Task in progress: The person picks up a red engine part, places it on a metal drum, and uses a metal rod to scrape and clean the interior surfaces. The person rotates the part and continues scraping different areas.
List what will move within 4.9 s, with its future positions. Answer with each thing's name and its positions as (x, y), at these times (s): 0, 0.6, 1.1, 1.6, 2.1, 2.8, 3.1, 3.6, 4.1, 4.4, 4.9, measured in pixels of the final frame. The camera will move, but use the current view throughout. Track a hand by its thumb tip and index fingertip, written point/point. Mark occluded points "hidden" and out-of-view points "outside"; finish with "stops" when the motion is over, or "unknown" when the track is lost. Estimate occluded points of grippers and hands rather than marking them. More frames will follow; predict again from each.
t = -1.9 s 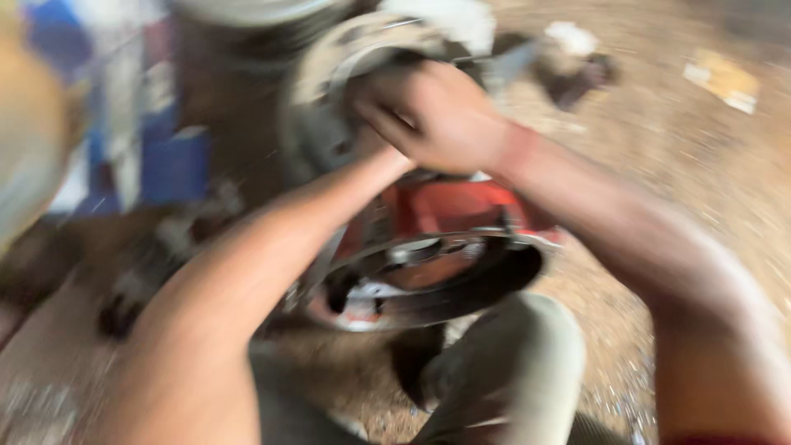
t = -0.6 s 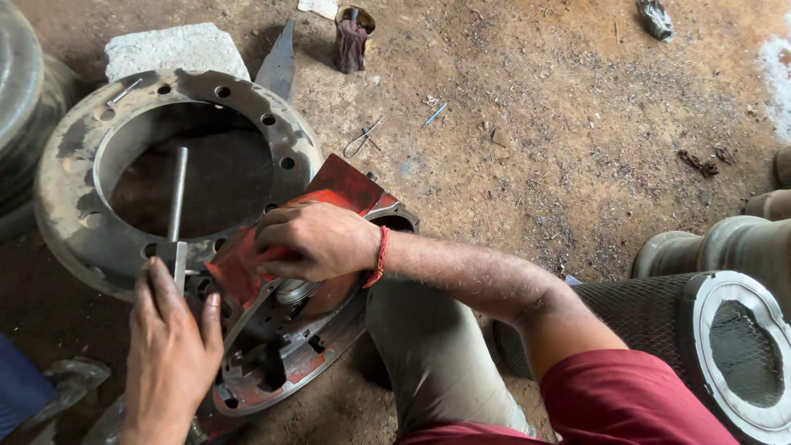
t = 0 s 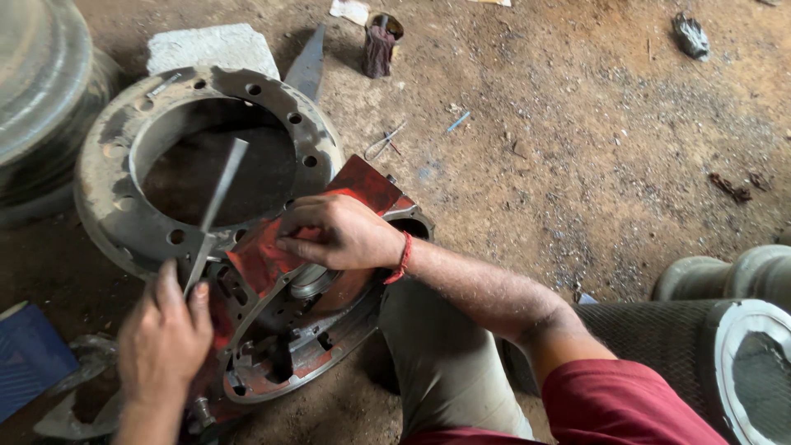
metal tap wrench with two rod handles: (198, 257) (192, 274) (214, 245) (173, 256) (232, 232) (224, 256) (182, 255) (221, 238) (208, 246) (197, 253) (212, 246)
left hand: (201, 282)/(166, 260) (303, 147)/(295, 154) (310, 137)/(305, 130) (277, 320)/(235, 272) (143, 268)/(132, 291) (264, 135)/(214, 128) (307, 260)/(291, 262) (130, 272)/(132, 295) unknown
right hand: (288, 251)/(286, 241) (278, 294)/(273, 283) (288, 301)/(274, 281) (303, 297)/(277, 284) (265, 255)/(249, 237) (249, 408)/(227, 401) (278, 403)/(271, 399) (312, 428)/(316, 424) outside outside/(318, 443) (267, 406)/(250, 399)

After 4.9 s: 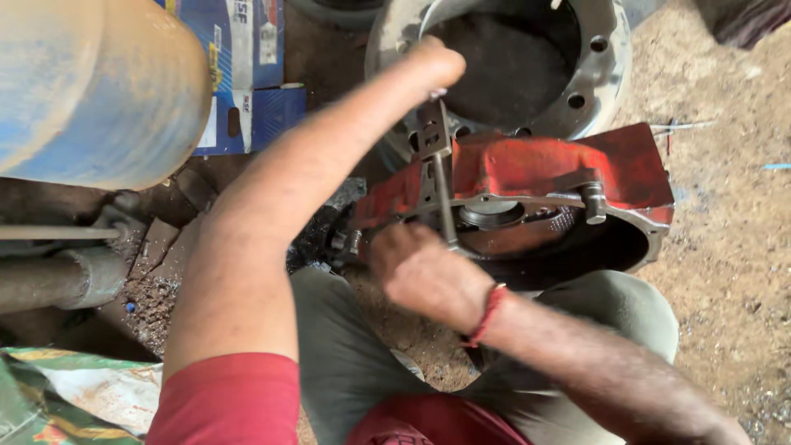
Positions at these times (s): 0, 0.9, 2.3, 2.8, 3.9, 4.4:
metal tap wrench with two rod handles: (431, 129) (442, 121) (451, 123) (431, 123) (434, 120) (443, 123)
left hand: (447, 68)/(445, 69) (358, 180)/(348, 167) (424, 69)/(420, 72) (461, 223)/(454, 217) (524, 189)/(490, 179) (351, 173)/(348, 178)
right hand: (397, 287)/(390, 271) (471, 205)/(468, 192) (435, 243)/(475, 199) (457, 218)/(456, 203) (397, 330)/(388, 313) (477, 160)/(484, 135)

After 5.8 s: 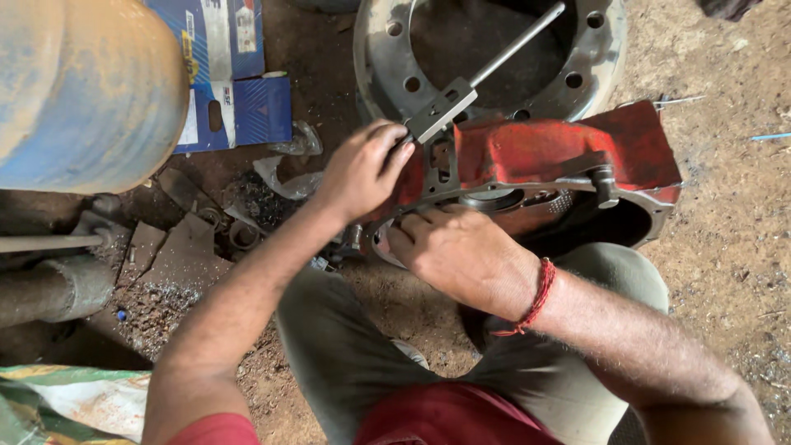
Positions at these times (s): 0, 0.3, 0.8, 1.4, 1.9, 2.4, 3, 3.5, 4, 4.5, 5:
metal tap wrench with two rod handles: (440, 111) (441, 112) (440, 112) (434, 112) (434, 114) (439, 109) (431, 110) (439, 110) (448, 109) (440, 111) (457, 110)
left hand: (403, 145)/(398, 131) (409, 144)/(406, 145) (423, 161)/(430, 166) (435, 85)/(436, 106) (435, 84)/(450, 89) (426, 66)/(439, 69) (420, 55)/(418, 60) (395, 65)/(400, 56) (475, 26)/(479, 26) (465, 53)/(484, 48) (482, 77)/(485, 82)
right hand: (414, 252)/(402, 238) (493, 150)/(499, 115) (505, 58)/(497, 32) (433, 206)/(451, 211) (465, 187)/(451, 207) (479, 185)/(468, 205) (457, 201)/(466, 181) (479, 182)/(484, 175) (422, 214)/(409, 238) (399, 221)/(393, 242) (388, 225)/(378, 194)

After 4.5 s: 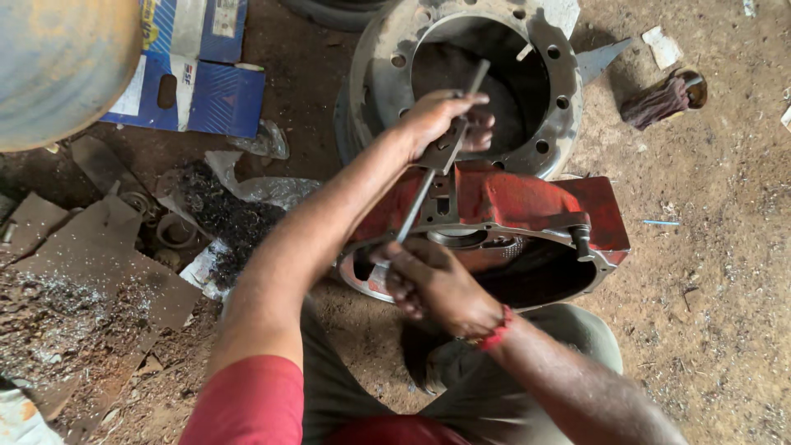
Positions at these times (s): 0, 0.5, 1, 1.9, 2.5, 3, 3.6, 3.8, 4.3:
left hand: (467, 102)/(482, 102) (484, 127)/(479, 131) (464, 170)/(442, 161) (457, 177)/(443, 161) (449, 183)/(436, 137) (441, 168)/(435, 136) (442, 164)/(429, 138) (443, 170)/(424, 158) (447, 170)/(418, 163)
right hand: (399, 246)/(387, 265) (392, 249)/(382, 215) (517, 117)/(489, 78) (459, 94)/(478, 90) (516, 149)/(535, 142) (522, 156)/(538, 153) (529, 156)/(532, 142) (522, 131)/(531, 126) (513, 114)/(512, 98)

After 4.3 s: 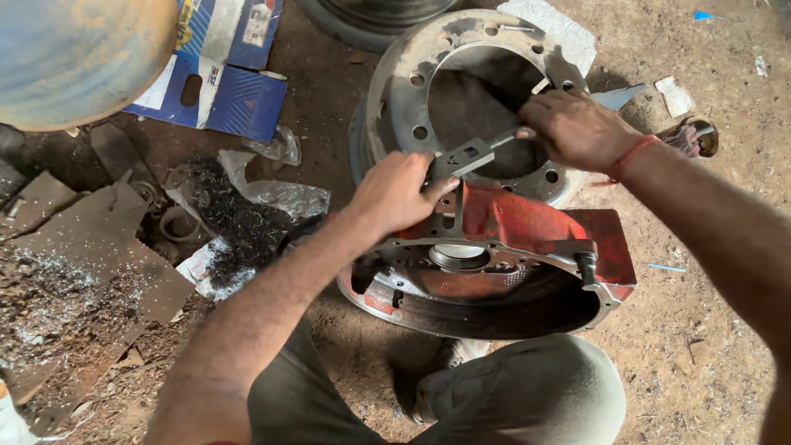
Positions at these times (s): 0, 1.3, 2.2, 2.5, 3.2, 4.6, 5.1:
left hand: (454, 184)/(426, 175) (454, 159)/(455, 178) (408, 181)/(399, 187) (394, 172)/(388, 169) (452, 124)/(433, 128) (459, 173)/(468, 138) (435, 169)/(443, 147)
right hand: (525, 136)/(526, 120) (524, 145)/(531, 147) (533, 156)/(541, 146) (543, 171)/(562, 164) (497, 278)/(498, 259) (527, 183)/(554, 181) (533, 187)/(551, 179)

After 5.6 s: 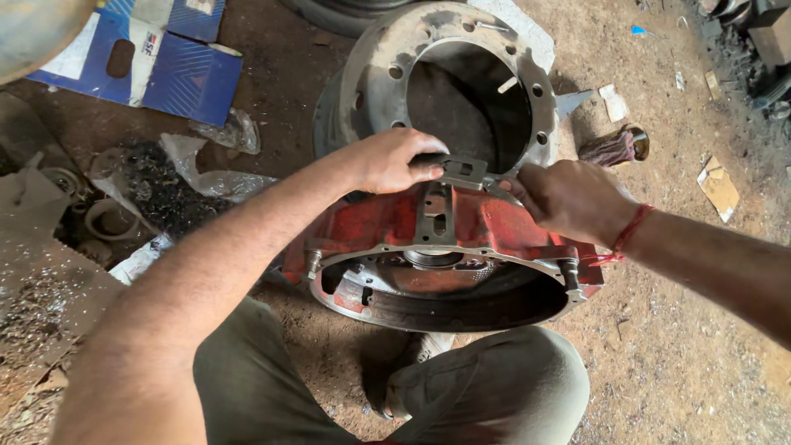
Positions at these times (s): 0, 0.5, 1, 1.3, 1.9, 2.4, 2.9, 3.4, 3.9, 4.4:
metal tap wrench with two rod handles: (457, 171) (446, 171) (441, 183) (436, 181) (416, 167) (434, 170) (440, 161) (433, 163) (467, 170) (457, 171)
left hand: (442, 176)/(445, 158) (400, 120)/(384, 120) (458, 180)/(430, 113) (467, 194)/(452, 116) (358, 179)/(349, 174) (382, 202)/(353, 200) (392, 135)/(373, 114) (547, 148)/(515, 137) (584, 260)/(526, 247) (564, 261)/(547, 259)
right hand: (505, 191)/(531, 189) (486, 228)/(472, 219) (435, 266)/(404, 224) (513, 134)/(501, 118) (512, 141)/(513, 128) (528, 148)/(527, 139) (539, 245)/(531, 224) (357, 308)/(348, 290) (442, 377)/(433, 354) (416, 131)/(404, 118)

